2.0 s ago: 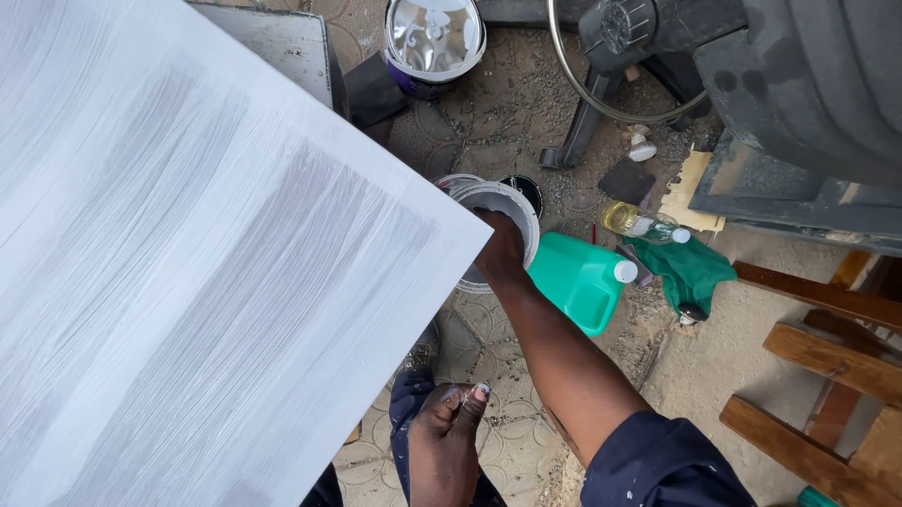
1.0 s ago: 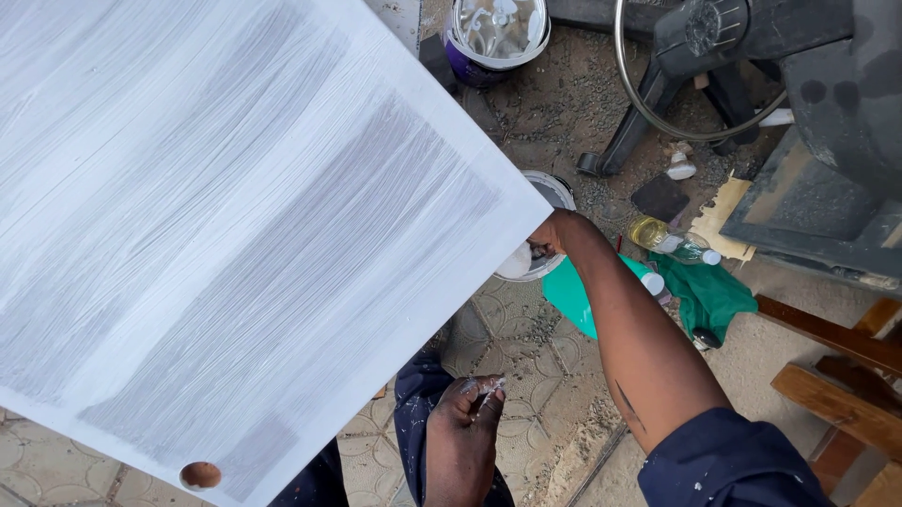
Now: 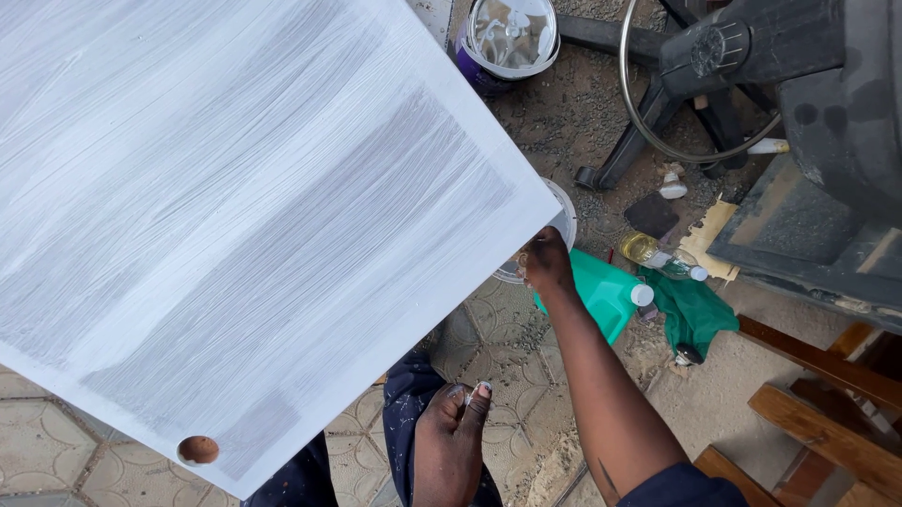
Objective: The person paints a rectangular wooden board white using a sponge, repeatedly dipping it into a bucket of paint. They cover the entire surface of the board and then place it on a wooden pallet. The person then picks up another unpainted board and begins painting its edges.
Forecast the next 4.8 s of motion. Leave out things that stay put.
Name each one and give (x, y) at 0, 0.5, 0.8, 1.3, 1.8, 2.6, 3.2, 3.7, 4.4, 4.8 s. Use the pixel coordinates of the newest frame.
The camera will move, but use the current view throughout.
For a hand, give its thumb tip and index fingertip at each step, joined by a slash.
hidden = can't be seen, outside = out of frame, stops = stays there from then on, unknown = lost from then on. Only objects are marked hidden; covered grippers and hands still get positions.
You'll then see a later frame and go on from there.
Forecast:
paint-soaked sponge: (517, 262) (516, 262) (525, 278) (427, 407) (308, 400) (406, 350) (541, 174) (180, 456) (138, 442) (486, 367)
left hand: (484, 386)/(464, 426) (494, 406)/(495, 412) (460, 445)/(464, 448) outside (179, 470)/(189, 466) (146, 484)/(189, 464) (177, 465)/(176, 468) outside/(62, 483) outside outside
right hand: (537, 237)/(530, 241) (519, 234)/(526, 247) (527, 251)/(524, 256) (445, 427)/(443, 373) (318, 430)/(307, 404) (402, 348)/(408, 342) (541, 184)/(544, 174) (197, 485)/(174, 461) (153, 437)/(170, 421) (495, 367)/(505, 349)

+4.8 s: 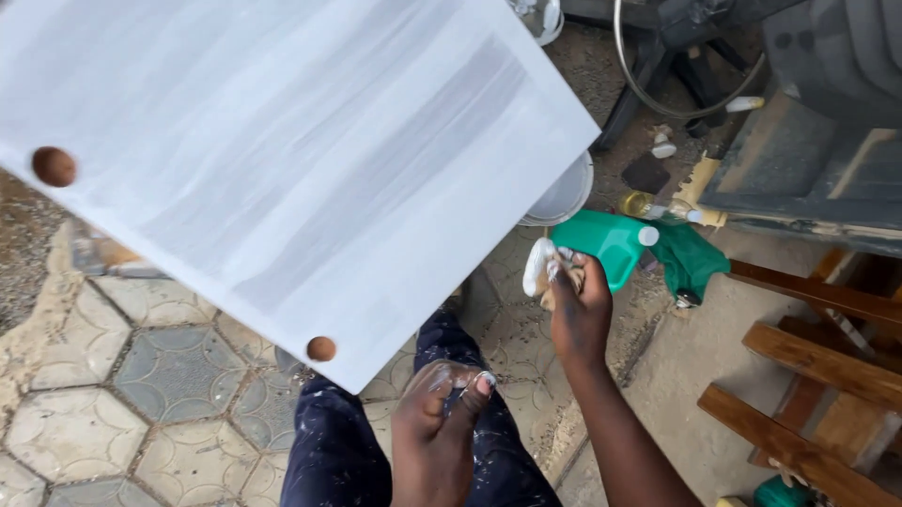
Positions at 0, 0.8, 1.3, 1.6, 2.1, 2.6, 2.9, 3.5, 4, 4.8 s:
paint-soaked sponge: (547, 272) (548, 222) (548, 200) (549, 203) (557, 206) (565, 209) (570, 211) (432, 229) (360, 185) (308, 264)
left hand: (486, 375)/(476, 405) (566, 297)/(569, 306) (577, 293)/(567, 305) (575, 290)/(560, 313) (561, 291)/(558, 329) (533, 326)/(545, 310) (554, 324)/(558, 321) (417, 380)/(418, 395) (235, 431)/(231, 432) (166, 369)/(182, 339)
right hand: (556, 269)/(560, 257) (535, 176)/(538, 182) (542, 174)/(556, 182) (538, 176)/(550, 185) (533, 185)/(539, 192) (537, 187)/(536, 196) (565, 184)/(555, 188) (447, 241)/(462, 213) (364, 213)/(359, 193) (329, 260)/(340, 257)

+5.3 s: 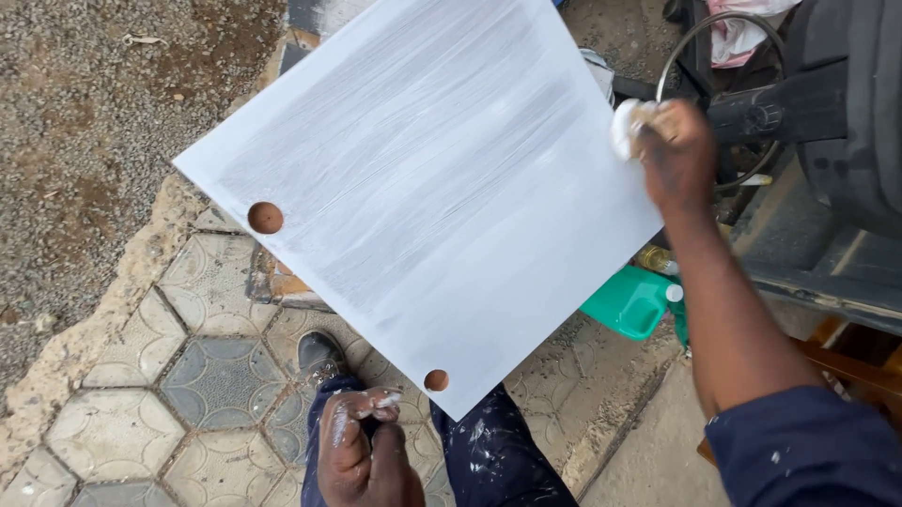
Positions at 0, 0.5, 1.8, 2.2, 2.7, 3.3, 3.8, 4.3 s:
paint-soaked sponge: (634, 130) (566, 173) hidden hidden (595, 255) (617, 264) (637, 272) (528, 253)
left hand: (391, 427)/(392, 421) (408, 406)/(438, 409) (639, 347)/(624, 333) (634, 338)/(618, 326) (634, 338)/(622, 329) (632, 343)/(624, 336) (630, 375)/(618, 389) (472, 374)/(466, 403)
right hand: (630, 134)/(645, 147) (567, 183)/(566, 187) (597, 243)/(592, 249) (584, 221)/(575, 230) (588, 234)/(586, 239) (581, 241)/(581, 245) (650, 259)/(635, 264) (550, 267)/(549, 239)

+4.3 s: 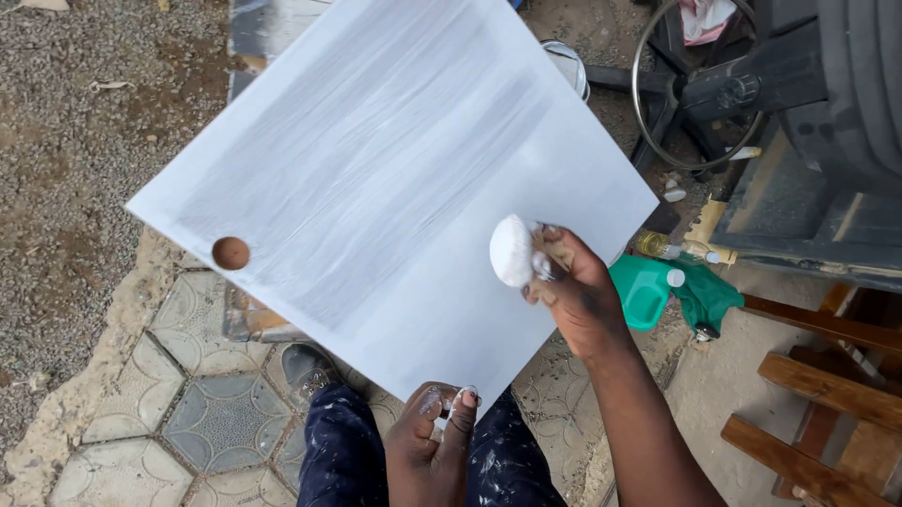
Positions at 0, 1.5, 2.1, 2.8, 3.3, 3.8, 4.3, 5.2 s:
paint-soaked sponge: (517, 252) (434, 209) (465, 154) (272, 391) (277, 459) (642, 267) (618, 263) (584, 257)
left hand: (470, 388)/(467, 420) (260, 417)/(290, 479) (387, 383)/(391, 345) (501, 482)/(495, 482) (581, 469)/(569, 470) (662, 394)/(662, 392) (666, 333)/(635, 304) (659, 335)/(638, 318)
right hand: (541, 264)/(538, 234) (455, 222)/(444, 210) (485, 152)/(485, 152) (280, 387)/(281, 363) (306, 477)/(292, 447) (647, 266)/(647, 260) (576, 223)/(571, 233) (579, 235)/(570, 233)

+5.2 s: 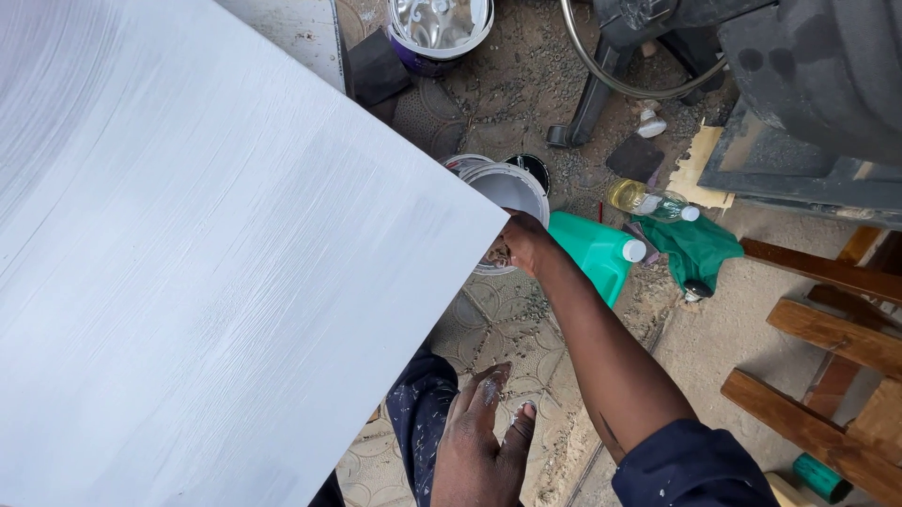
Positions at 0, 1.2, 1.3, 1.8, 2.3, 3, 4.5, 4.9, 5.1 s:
paint-soaked sponge: (496, 252) (501, 252) (495, 258) (547, 270) (147, 285) outside outside outside outside
left hand: (527, 405)/(513, 369) (524, 418)/(513, 383) (519, 420)/(509, 385) (490, 460)/(500, 452) outside outside outside outside outside
right hand: (486, 225)/(477, 222) (514, 249)/(513, 242) (509, 256)/(505, 248) (573, 252)/(545, 244) (176, 330)/(153, 245) outside outside outside outside

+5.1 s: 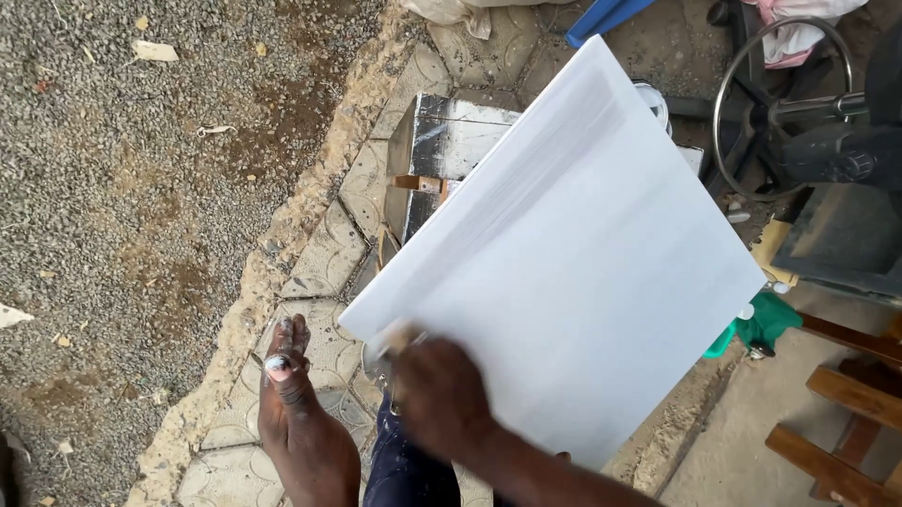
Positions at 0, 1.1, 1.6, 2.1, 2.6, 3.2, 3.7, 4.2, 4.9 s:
white painted wooden board with two holes: (567, 279) (567, 279) (567, 279) (566, 285) (559, 277) (574, 294) (572, 290) (564, 288) (464, 459)
paint-soaked sponge: (395, 342) (562, 124) (465, 404) (552, 452) (642, 479) outside outside (574, 496) outside
left hand: (274, 366)/(290, 323) (225, 393)/(248, 349) (361, 399)/(357, 384) (422, 367)/(393, 385) (397, 375)/(402, 378) (416, 402)/(406, 400) (428, 417)/(430, 407) (433, 421)/(430, 415) outside
right hand: (408, 389)/(382, 363) (553, 115)/(585, 131) (472, 416)/(487, 388) (563, 459)/(562, 448) outside/(661, 476) outside (584, 479)/(573, 472) (595, 472)/(586, 468) outside

